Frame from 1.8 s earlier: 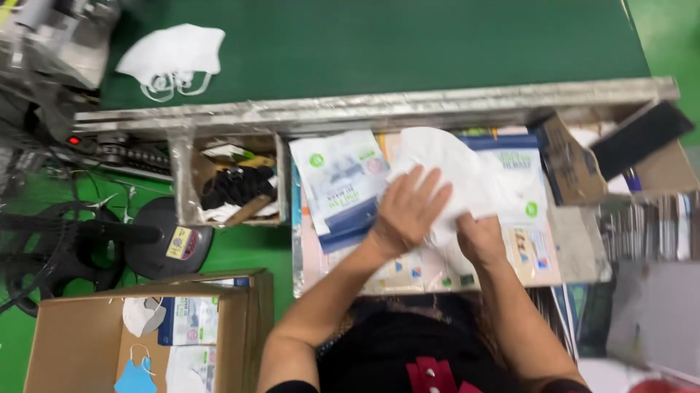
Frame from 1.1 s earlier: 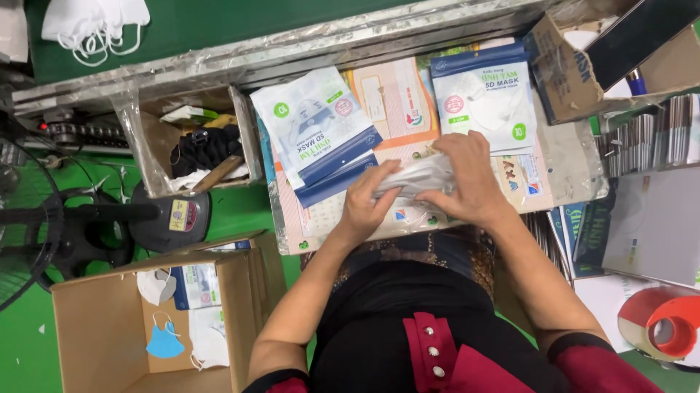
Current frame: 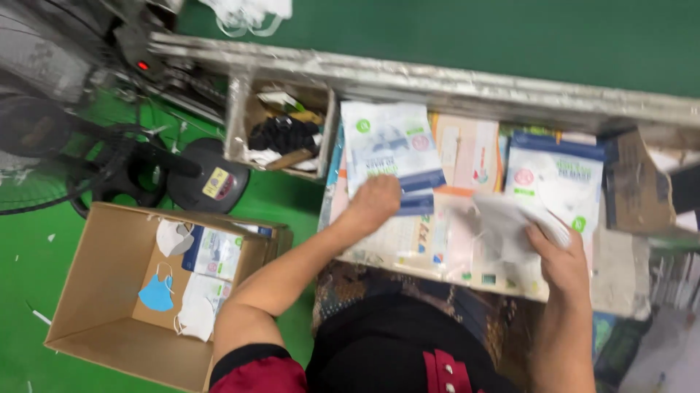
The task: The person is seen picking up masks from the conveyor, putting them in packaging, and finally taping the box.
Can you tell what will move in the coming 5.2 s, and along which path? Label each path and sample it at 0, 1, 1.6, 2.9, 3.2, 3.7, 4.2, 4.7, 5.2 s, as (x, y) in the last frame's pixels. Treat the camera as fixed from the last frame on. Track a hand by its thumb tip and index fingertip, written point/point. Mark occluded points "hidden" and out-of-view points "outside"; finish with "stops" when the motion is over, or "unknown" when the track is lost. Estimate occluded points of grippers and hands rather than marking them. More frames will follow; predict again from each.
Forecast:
stack of white masks: (512, 226) (519, 255) (480, 220) hidden hidden hidden hidden hidden hidden
white and blue mask pouch: (392, 147) (520, 184) (496, 212) (471, 254) (460, 259) (520, 206) (565, 189) stops
left hand: (388, 199)/(389, 195) (476, 254)/(461, 254) (496, 256)/(498, 226) (440, 248)/(444, 245) (439, 247)/(441, 248) (418, 231)/(417, 213) (451, 267)/(452, 267) (447, 269)/(451, 263) (449, 272)/(453, 264)
right hand: (527, 236)/(524, 216) (540, 227)/(551, 211) (498, 249)/(499, 230) (518, 246)/(515, 241) (505, 247)/(503, 250) (552, 230)/(562, 215) (465, 213)/(466, 195) (445, 205)/(446, 201) (445, 206)/(450, 194)

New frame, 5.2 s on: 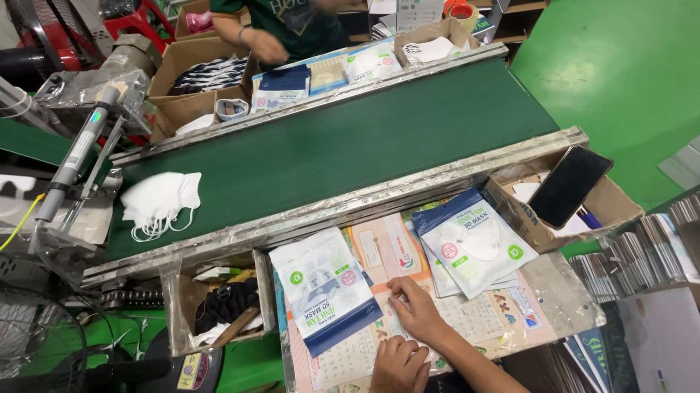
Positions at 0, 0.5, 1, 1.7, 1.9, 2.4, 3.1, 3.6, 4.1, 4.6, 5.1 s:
stack of white masks: (160, 196) (160, 196) (160, 196) (160, 196) (160, 196) (229, 178) (413, 322) (407, 350) (397, 334) (401, 334) (427, 307)
left hand: (427, 363)/(425, 353) (430, 368)/(426, 353) (425, 367)/(427, 351) (414, 352)/(411, 334) (338, 240)/(336, 230) (240, 185)/(238, 176) (427, 345)/(422, 307) (406, 335)/(402, 309) (409, 341)/(397, 310) (403, 334)/(395, 310) (323, 344)/(325, 325)
right hand: (392, 300)/(391, 288) (396, 295)/(395, 278) (407, 291)/(399, 282) (401, 288)/(408, 253) (400, 288)/(402, 258) (408, 286)/(403, 268) (453, 296)/(450, 274) (434, 334)/(445, 289) (432, 333)/(423, 310) (427, 338)/(418, 295) (452, 296)/(441, 283)

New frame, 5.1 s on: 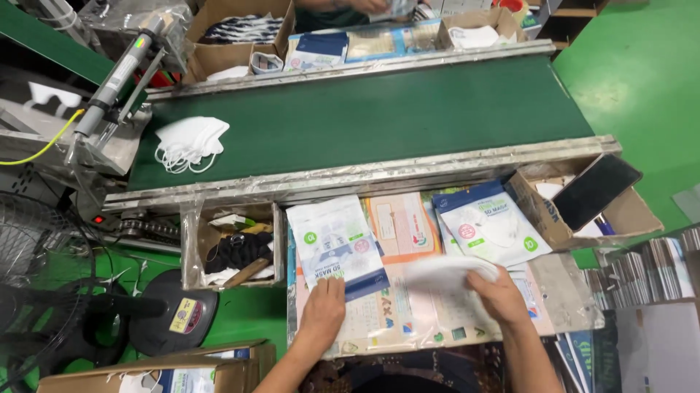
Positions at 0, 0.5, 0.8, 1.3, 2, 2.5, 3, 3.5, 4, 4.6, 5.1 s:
stack of white masks: (451, 275) (411, 304) (420, 285) (470, 315) (426, 296) hidden hidden hidden hidden hidden hidden
white and blue mask pouch: (337, 247) (359, 252) (403, 252) (445, 260) (440, 262) (447, 256) (465, 267) (429, 302) (424, 314) (392, 300) (483, 219)
left hand: (332, 303)/(336, 285) (351, 277)/(352, 279) (385, 276)/(382, 285) (406, 322)/(398, 306) (435, 292)/(428, 271) (451, 299)/(447, 276) (475, 346)/(466, 314) (386, 309)/(387, 299) (389, 313)/(391, 303) (367, 297)/(366, 279) (373, 266)/(366, 245)
right hand: (466, 277)/(455, 264) (421, 277)/(417, 261) (433, 274)/(429, 263) (459, 274)/(458, 258) (461, 294)/(452, 277) (452, 285)/(453, 264) (482, 295)/(477, 278) (481, 303)/(489, 279) (480, 299)/(479, 297) (442, 312)/(440, 292) (505, 242)/(523, 211)

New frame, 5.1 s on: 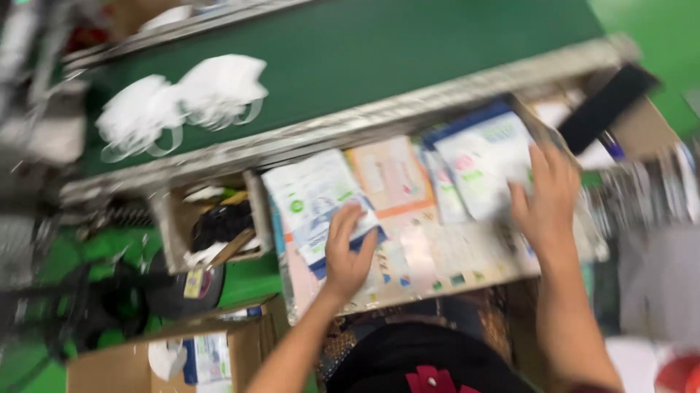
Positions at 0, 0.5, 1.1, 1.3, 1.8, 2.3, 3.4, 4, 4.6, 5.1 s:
stack of white masks: (222, 86) (214, 79) (434, 231) (437, 263) (418, 263) (410, 275) (479, 302) (417, 263) (402, 268) (450, 282)
white and blue mask pouch: (320, 207) (320, 207) (320, 207) (320, 207) (320, 207) (320, 207) (328, 213) (328, 208) (337, 206) (412, 226)
left hand: (368, 230)/(359, 208) (238, 97)/(220, 81) (434, 273)/(426, 237) (418, 268)/(410, 227) (408, 266)/(405, 249) (409, 281)/(406, 258) (342, 261)/(344, 243) (336, 266)/(339, 257) (362, 253)/(359, 253) (432, 273)/(428, 270)
right hand: (513, 186)/(533, 149) (478, 254)/(472, 233) (446, 232)/(447, 207) (443, 263)/(430, 242) (424, 270)/(434, 226) (423, 274)/(416, 238) (480, 270)/(456, 269) (431, 245)/(424, 222) (411, 244)/(398, 236) (444, 236)/(444, 212)

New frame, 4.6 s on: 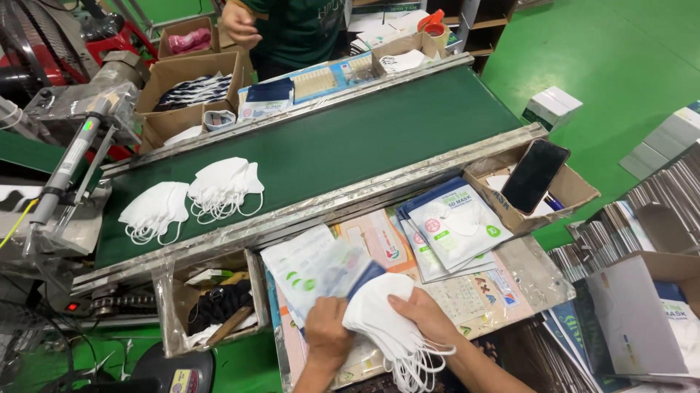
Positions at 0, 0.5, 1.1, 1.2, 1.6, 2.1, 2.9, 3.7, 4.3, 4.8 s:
stack of white masks: (385, 314) (424, 319) (356, 326) (331, 324) (331, 348) hidden hidden hidden hidden hidden
white and blue mask pouch: (326, 271) (393, 279) (347, 307) (341, 305) (344, 329) (394, 321) (455, 319) (441, 256) (479, 284) outside
pile of filled mask pouches: hidden hidden hidden hidden hidden hidden hidden (436, 248) (467, 274) outside
left hand: (350, 310)/(347, 310) (411, 316)/(406, 312) (345, 327)/(336, 311) (359, 338)/(347, 320) (370, 350)/(364, 329) (337, 338)/(336, 331) (432, 344)/(427, 334) (429, 273)/(386, 235) (468, 319)/(420, 253) (516, 320)/(489, 250)
right hand: (393, 297)/(382, 292) (420, 285)/(417, 264) (382, 322)/(373, 304) (375, 329)/(365, 314) (375, 361)/(360, 342) (449, 331)/(446, 315) (492, 305)/(486, 295) (467, 273)/(462, 250) (494, 309)/(505, 275) outside

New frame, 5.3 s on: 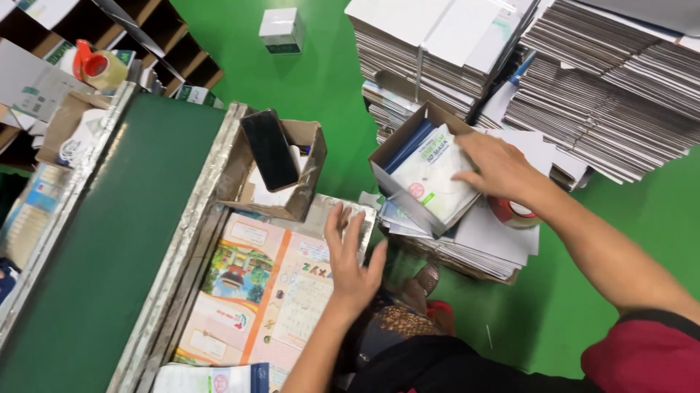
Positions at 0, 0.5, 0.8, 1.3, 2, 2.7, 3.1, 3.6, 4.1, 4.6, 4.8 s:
white and blue mask pouch: (432, 175) (446, 193) (437, 200) hidden hidden hidden hidden hidden hidden hidden hidden
small white cardboard box: (427, 172) (451, 193) (453, 199) (444, 200) (428, 200) (418, 211) stops
orange tape dispenser: (514, 210) (514, 210) (514, 210) (514, 210) (514, 210) (514, 164) (458, 197) (458, 199) (461, 211) (461, 216) (464, 216)
left hand: (382, 240)/(359, 211) (411, 167)/(411, 150) (409, 179)/(410, 165) (436, 222)/(430, 205) (423, 216)/(419, 188) (431, 206)/(438, 185) (406, 185)/(403, 170) (419, 156)/(424, 162) (407, 155)/(408, 154) (410, 171)/(396, 162) (406, 163)/(392, 157)
right hand: (455, 181)/(459, 142) (446, 227)/(445, 194) (431, 220)/(432, 184) (514, 195)/(512, 180) (452, 206)/(464, 170) (540, 189)/(533, 171) (488, 208)/(478, 200) (489, 213)/(478, 204) (482, 217)/(484, 222) (476, 209)/(482, 222) (479, 210)/(479, 217)

